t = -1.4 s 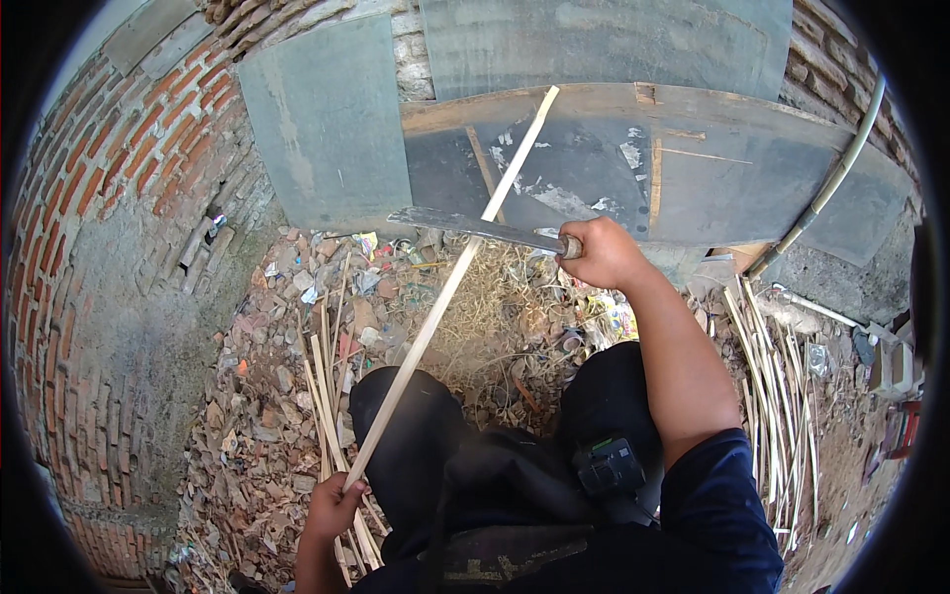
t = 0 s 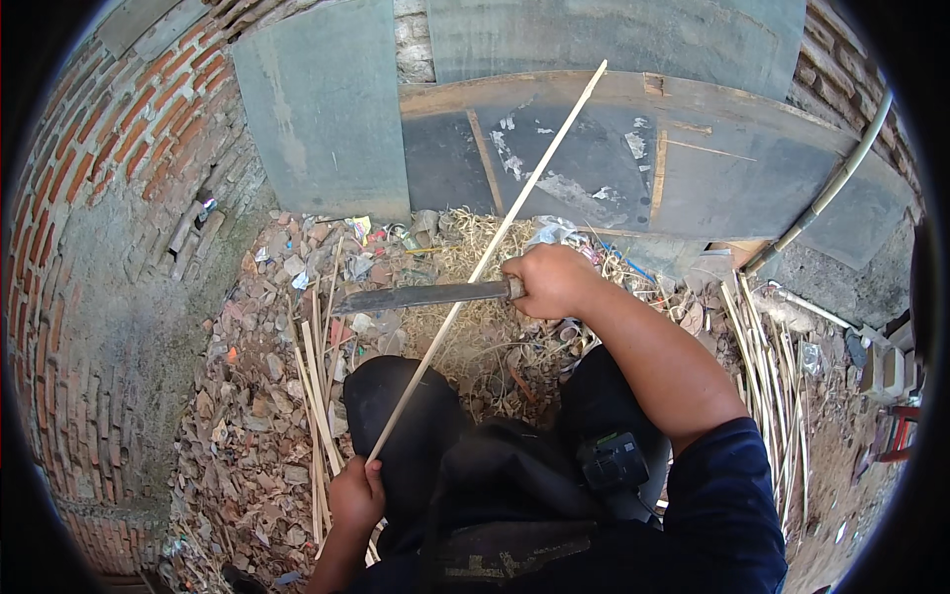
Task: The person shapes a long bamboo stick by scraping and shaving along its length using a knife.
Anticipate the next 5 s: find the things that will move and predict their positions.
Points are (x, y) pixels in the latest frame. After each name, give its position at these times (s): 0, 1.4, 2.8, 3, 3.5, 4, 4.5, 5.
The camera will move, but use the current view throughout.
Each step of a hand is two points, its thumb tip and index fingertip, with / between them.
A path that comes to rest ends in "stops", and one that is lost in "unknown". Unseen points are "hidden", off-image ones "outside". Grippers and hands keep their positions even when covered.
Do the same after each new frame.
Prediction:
long bamboo stick: (475, 278) hidden (473, 296) (474, 303) (478, 303) (475, 298) stops
long knife with wooden handle: (442, 294) (449, 261) (457, 252) (459, 259) (452, 289) (460, 255) (451, 269) (457, 273)
right hand: (528, 296)/(526, 281) (533, 277)/(532, 263) (537, 286)/(534, 271) (538, 287)/(536, 271) (536, 290)/(532, 273) (543, 279)/(537, 263) (540, 281)/(537, 267) (550, 273)/(544, 260)

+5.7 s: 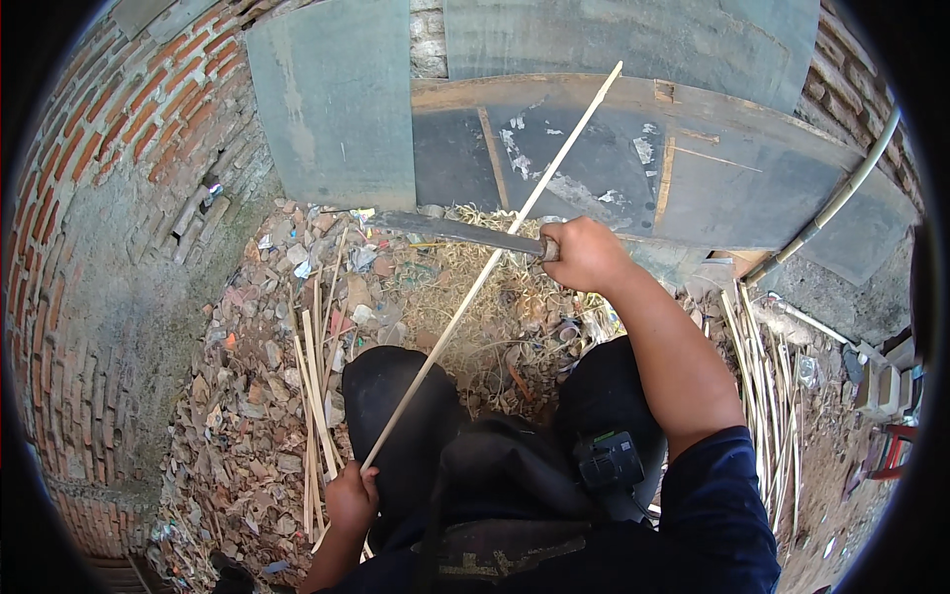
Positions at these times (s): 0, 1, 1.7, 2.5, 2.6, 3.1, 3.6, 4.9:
long knife with wooden handle: (472, 233) (474, 252) (515, 195) (507, 195) (503, 209) (457, 275) (473, 237) (507, 196)
right hand: (556, 262)/(553, 246) (566, 261)/(561, 244) (577, 257)/(572, 240) (568, 258)/(568, 247) (566, 258)/(566, 249) (547, 291)/(543, 274) (553, 274)/(550, 260) (571, 246)/(575, 233)

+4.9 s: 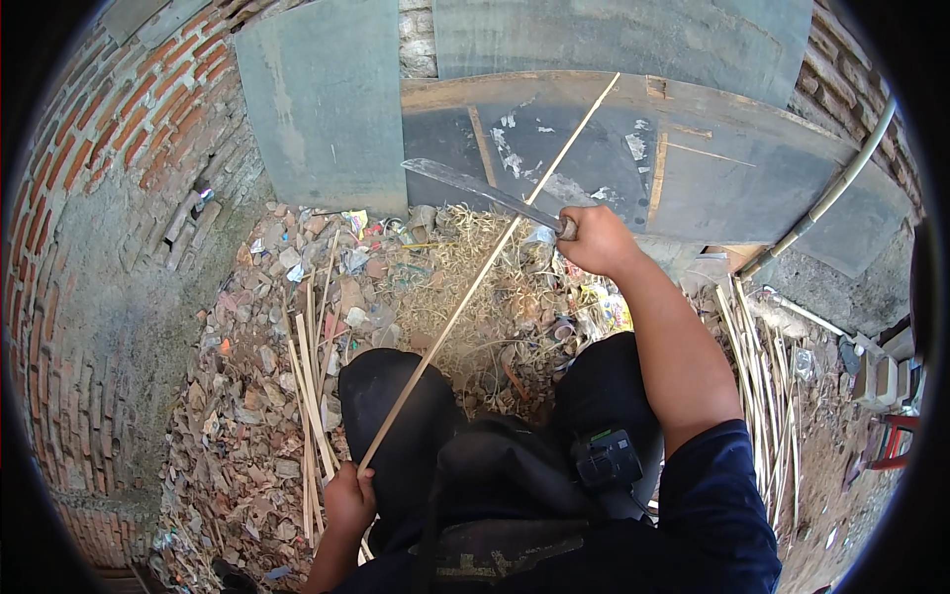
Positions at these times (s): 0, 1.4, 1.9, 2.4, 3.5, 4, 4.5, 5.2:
long knife with wooden handle: (496, 195) (435, 296) (450, 262) (481, 191) (505, 190) (493, 207) (490, 234) (517, 193)
left hand: (368, 468)/(359, 475) (363, 469)/(354, 476) (365, 467)/(354, 473) (367, 466)/(357, 471) (366, 468)/(355, 472) (363, 467)/(352, 471) (339, 470)/(333, 481) (344, 469)/(334, 478)
right hand: (562, 244)/(565, 231) (523, 291)/(523, 275) (540, 271)/(536, 257) (551, 252)/(550, 241) (576, 238)/(574, 223) (573, 243)/(567, 226) (577, 251)/(571, 237) (587, 241)/(584, 226)

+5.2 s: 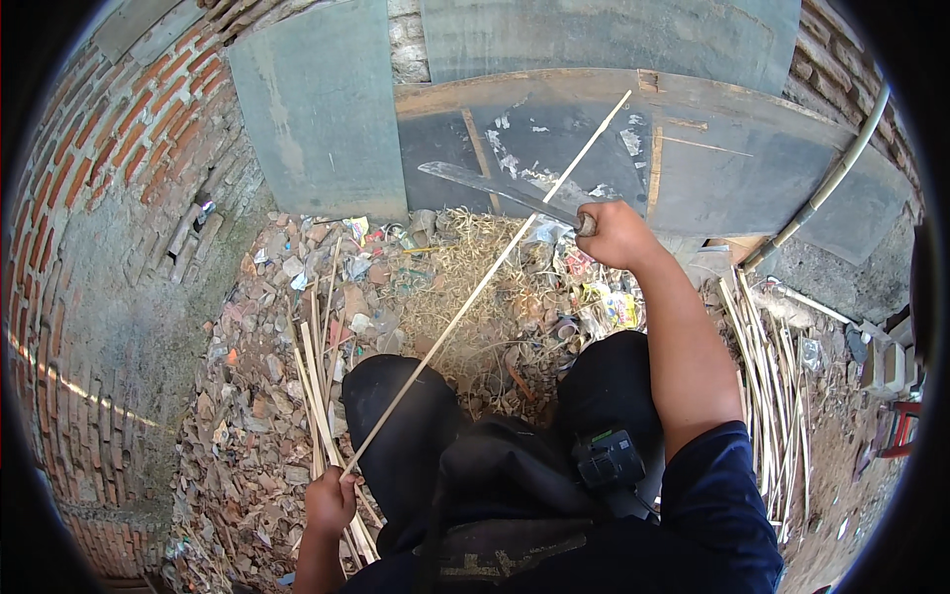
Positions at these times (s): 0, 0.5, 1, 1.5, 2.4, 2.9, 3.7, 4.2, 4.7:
long bamboo stick: (475, 294) (474, 295) (476, 289) (477, 285) (459, 279) (459, 289) (465, 285) (467, 277) (471, 286)
long knife with wooden handle: (514, 195) (508, 195) (512, 198) (532, 173) (442, 264) (427, 290) (439, 266) (470, 204) (487, 191)
left hand: (352, 474)/(341, 483) (350, 474)/(342, 482) (349, 474)/(340, 481) (348, 470)/(341, 482) (367, 470)/(359, 481) stops
right hand: (586, 241)/(583, 226) (582, 241)/(578, 224) (587, 234)/(585, 219) (588, 228)/(592, 214) (528, 277)/(526, 261) (516, 287)/(513, 272) (527, 272)/(522, 256) (548, 251)/(545, 236) (560, 238)/(557, 226)

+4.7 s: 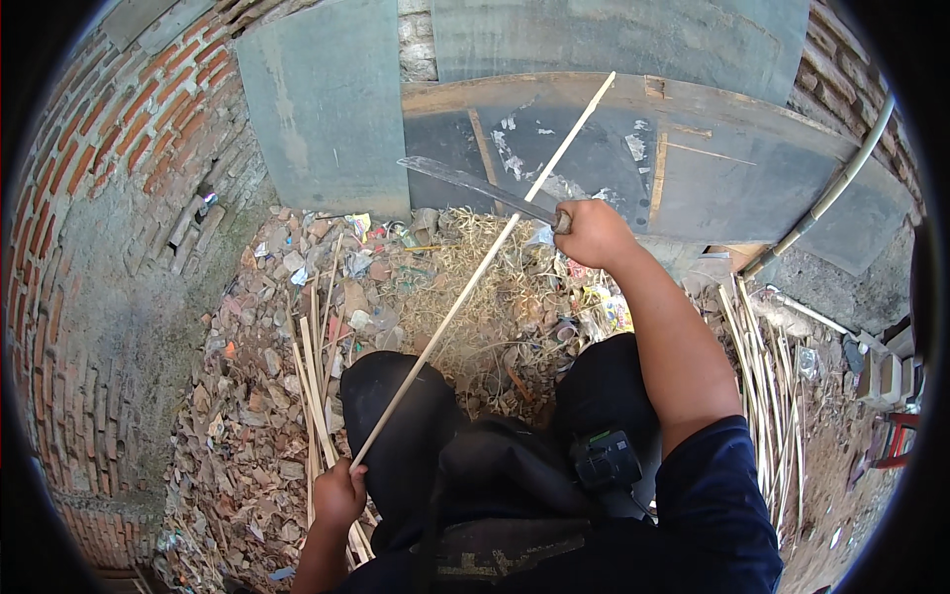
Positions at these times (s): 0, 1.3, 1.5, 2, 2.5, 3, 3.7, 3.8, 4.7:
long bamboo stick: (472, 285) (472, 266) (473, 281) stops
long knife with wooden handle: (491, 190) (479, 216) (435, 315) (441, 294) (448, 267) (495, 192) (496, 210) (462, 260) (459, 254)
right hand: (562, 240)/(560, 227) (566, 245)/(575, 229) (527, 296)/(526, 274) (533, 286)/(535, 266) (538, 273)/(537, 259) (567, 246)/(565, 235) (567, 255)/(568, 240) (552, 273)/(551, 256) (554, 264)/(555, 249)

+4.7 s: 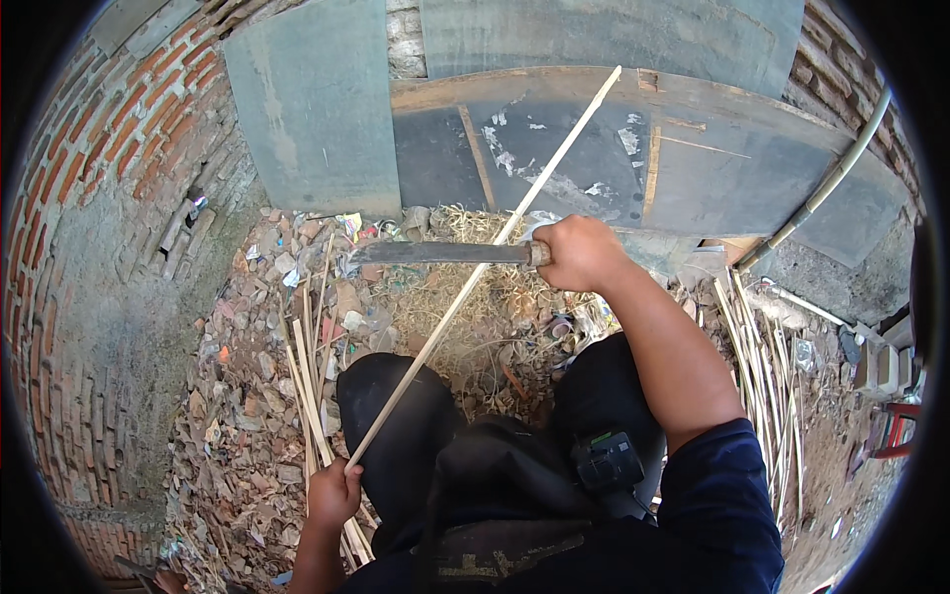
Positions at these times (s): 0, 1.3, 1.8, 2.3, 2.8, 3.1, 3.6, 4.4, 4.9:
long bamboo stick: (471, 284) (479, 274) (479, 276) (485, 277) (484, 274) (474, 268) (471, 257) stops
long knife with wooden handle: (459, 252) (483, 234) (537, 147) (557, 142) (565, 140) (571, 129) (469, 237) (448, 281) (468, 224)
left hand: (360, 466)/(351, 473) (361, 464)/(351, 469) (361, 463)/(351, 466) (360, 463)/(349, 467) (358, 463)/(348, 469) (355, 462)/(346, 473) (365, 451)/(358, 464) (372, 441)/(359, 453) (373, 439)/(362, 450)
right hand: (555, 263)/(555, 248) (572, 241)/(571, 229) (588, 225)/(589, 214) (601, 218)/(603, 206) (606, 214)/(609, 200) (603, 212)/(605, 200) (558, 258)/(554, 239) (537, 282)/(533, 264) (546, 262)/(542, 248)

